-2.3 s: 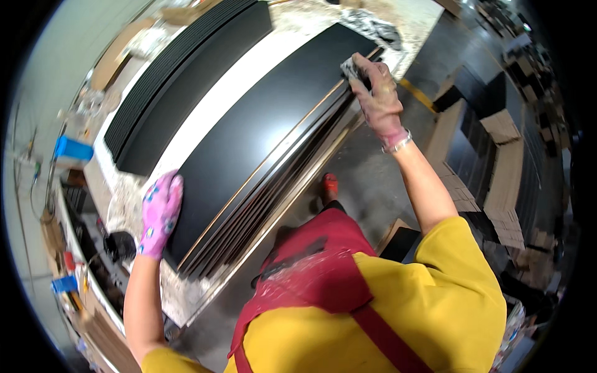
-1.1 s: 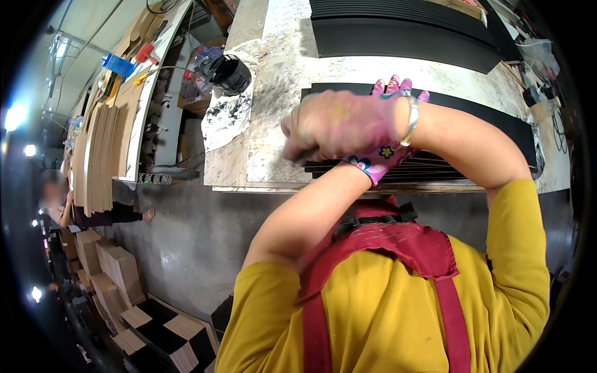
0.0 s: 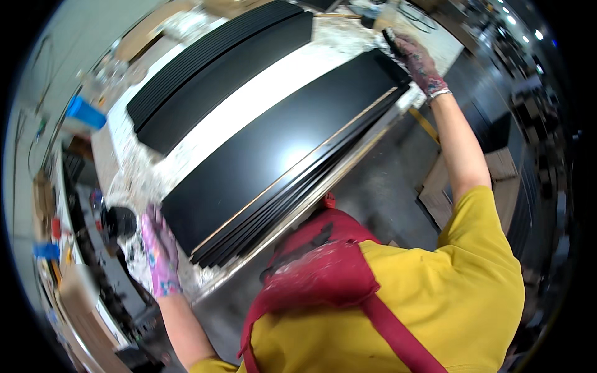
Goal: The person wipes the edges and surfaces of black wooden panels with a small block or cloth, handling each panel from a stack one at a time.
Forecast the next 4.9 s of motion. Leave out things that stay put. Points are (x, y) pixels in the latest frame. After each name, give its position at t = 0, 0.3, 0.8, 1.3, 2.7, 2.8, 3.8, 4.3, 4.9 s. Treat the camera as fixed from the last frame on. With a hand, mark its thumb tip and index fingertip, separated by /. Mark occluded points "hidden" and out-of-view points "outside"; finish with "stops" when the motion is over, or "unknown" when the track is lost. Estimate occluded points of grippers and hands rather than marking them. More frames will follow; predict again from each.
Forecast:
small sanding block: (392, 43) (390, 52) (372, 68) (347, 124) (396, 56) (391, 57) (379, 59) (391, 44) (401, 40)
black wooden panel: (275, 145) (292, 133) (297, 130) (286, 141) (311, 120) stops
black wooden panel: (219, 79) (219, 79) (219, 79) (219, 79) (219, 79) (219, 79) (240, 72) (237, 65) (234, 72)
left hand: (142, 218)/(147, 204) (154, 222)/(157, 217) (187, 182)/(164, 160) (226, 166)/(217, 145) (204, 149)/(195, 128) (198, 140)/(188, 117) (191, 117)/(189, 90) (195, 108)/(185, 82) (201, 113)/(186, 85)
right hand: (391, 40)/(385, 34) (397, 53)/(392, 47) (383, 78)/(370, 55) (363, 122)/(338, 115) (407, 51)/(395, 48) (402, 51)/(391, 49) (388, 57)/(370, 52) (396, 45)/(387, 35) (405, 45)/(398, 33)

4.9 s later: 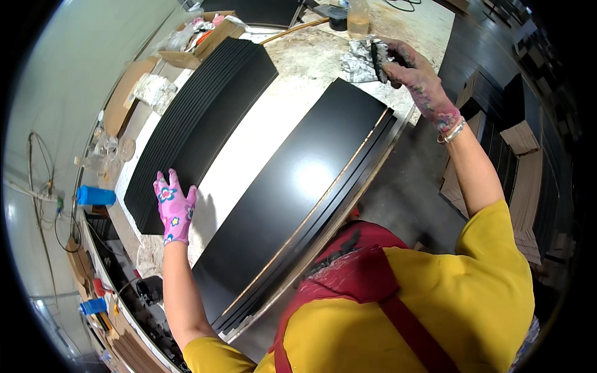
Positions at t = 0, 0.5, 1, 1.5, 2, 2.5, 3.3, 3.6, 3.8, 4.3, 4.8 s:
small sanding block: (379, 61) (355, 64) (277, 54) (285, 58) (301, 36) (397, 53) (408, 118) (364, 87) (295, 188) (197, 318) (211, 304)
black wooden panel: (211, 135) (210, 126) (214, 123) (218, 140) (213, 151) (237, 163) (288, 172) (277, 184) (256, 210) (255, 201) (243, 207)
left hand: (192, 189)/(169, 166) (188, 177)/(169, 167) (193, 181)/(172, 157) (198, 174)/(181, 162) (190, 173)/(184, 171) (154, 221)/(156, 218) (237, 208)/(223, 192) (213, 225)/(203, 207) (180, 258)/(180, 249) stops
right hand: (384, 69)/(374, 48) (361, 62)/(347, 50) (280, 44)/(276, 43) (287, 46)/(281, 49) (308, 27)/(289, 29) (402, 48)/(388, 41) (408, 118)/(398, 108) (382, 94)/(361, 78) (313, 190)/(275, 178) (207, 315)/(193, 318) (221, 304)/(208, 302)

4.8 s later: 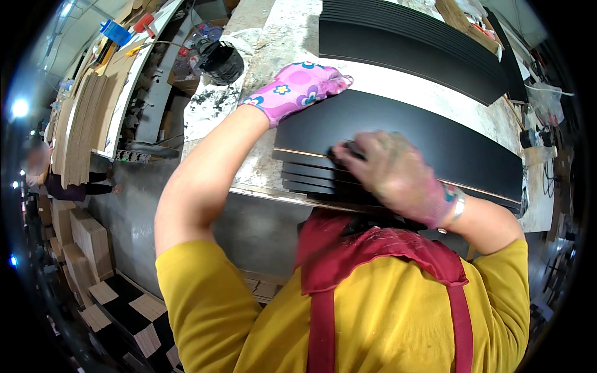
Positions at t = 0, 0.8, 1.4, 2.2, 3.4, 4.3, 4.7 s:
small sanding block: (347, 152) (461, 182) (510, 201) (527, 212) (328, 53) (526, 130) (530, 164)
black wooden panel: (401, 126) (387, 147) (391, 151) (396, 146) (365, 121) (379, 170) (379, 170)
black wooden panel: (415, 56) (415, 56) (415, 56) (415, 56) (415, 56) (424, 65) (425, 61)
left hand: (346, 87)/(339, 79) (387, 109)/(385, 99) (408, 116)/(410, 103) (407, 115)/(413, 103) (437, 131)/(426, 112) (392, 48)/(390, 18) (377, 57)/(386, 29)
right hand: (361, 165)/(351, 147) (463, 199)/(460, 181) (511, 213)/(511, 199) (520, 216)/(520, 210) (337, 59)/(326, 51) (532, 138)/(528, 126) (532, 174)/(534, 158)

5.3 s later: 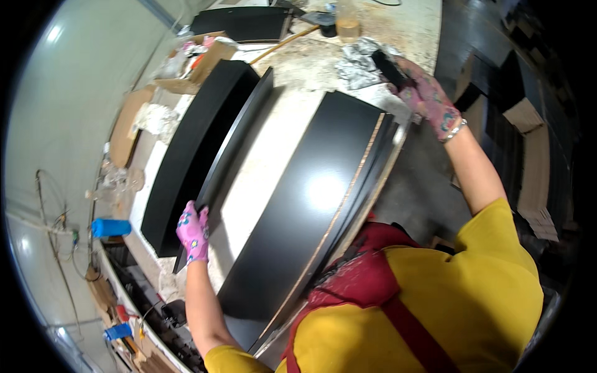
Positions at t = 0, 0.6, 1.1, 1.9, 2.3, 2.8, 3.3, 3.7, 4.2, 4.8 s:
small sanding block: (389, 70) (401, 67) (315, 69) (256, 278) (234, 335) (254, 302) (328, 150) (386, 52) (211, 317) (168, 273)
black wooden panel: (227, 154) (265, 185) (288, 175) (259, 244) (258, 229) (263, 228) (279, 200) (280, 191) (279, 220) (254, 234)
left hand: (206, 208)/(193, 204) (198, 257)/(197, 258) (262, 232)/(239, 199) (213, 296)/(211, 285) (215, 293)/(211, 281) (221, 281)/(215, 268) (213, 290)/(208, 273) (210, 291)/(204, 273) (258, 247)/(225, 233) (249, 261)/(221, 246)
right hand: (400, 84)/(391, 62) (409, 69)/(399, 56) (321, 75)/(316, 66) (266, 265)/(241, 282) (244, 336)/(235, 337) (268, 299)/(255, 299) (348, 151)/(326, 155) (386, 56)/(375, 53) (220, 307)/(205, 312) (175, 269)/(166, 273)

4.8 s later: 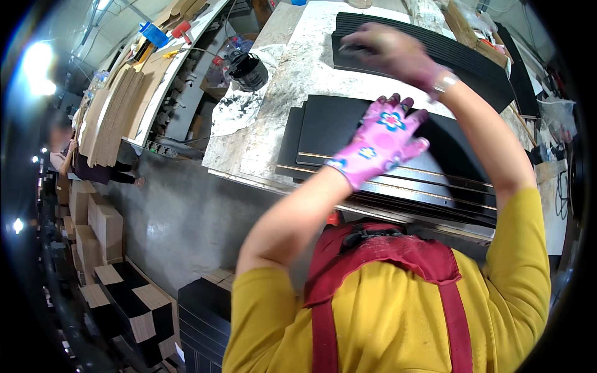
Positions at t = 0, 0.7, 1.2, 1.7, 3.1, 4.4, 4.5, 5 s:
small sanding block: (354, 48) (345, 174) (417, 174) (520, 206) (506, 198) (528, 205) (530, 206) (529, 178)
black wooden panel: (406, 135) (416, 141) (458, 148) (468, 153) (446, 158) (471, 167) (472, 167) (454, 165)
left hand: (420, 141)/(415, 108) (362, 106)/(359, 99) (426, 126)/(424, 107) (416, 120)/(419, 108) (421, 127)/(423, 119) (413, 124)/(418, 117) (413, 124)/(418, 117) (410, 117)/(424, 106)
right hand: (366, 58)/(353, 47) (362, 186)/(342, 171) (421, 193)/(416, 173) (518, 212)/(520, 197) (508, 212)/(510, 189) (529, 210)/(531, 200) (532, 211)/(533, 201) (531, 183)/(526, 168)

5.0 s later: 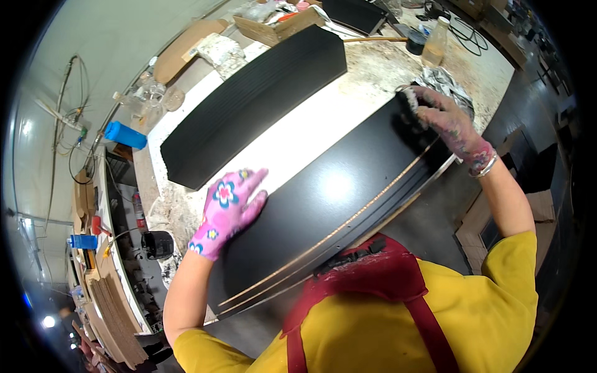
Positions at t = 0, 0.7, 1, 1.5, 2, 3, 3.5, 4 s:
small sanding block: (413, 105) (401, 99) (401, 94) (477, 98) (407, 72) (282, 230) (213, 288) (248, 267)
black wooden panel: (326, 191) (346, 173) stops
black wooden panel: (257, 112) (270, 117) (264, 110) (263, 128) (323, 156) (288, 190) (299, 172) (296, 177)
left hand: (259, 195)/(261, 172) (244, 151)/(233, 135) (232, 134)/(223, 131) (183, 173)/(180, 180) (274, 199)/(263, 169) (210, 240)/(208, 230) (206, 241)/(210, 232) (220, 224)/(220, 215)
right hand: (417, 112)/(403, 97) (413, 96)/(392, 92) (414, 92)/(393, 86) (491, 102)/(477, 89) (412, 78)/(409, 72) (305, 225)/(268, 223) (224, 289)/(214, 284) (263, 266)/(248, 261)

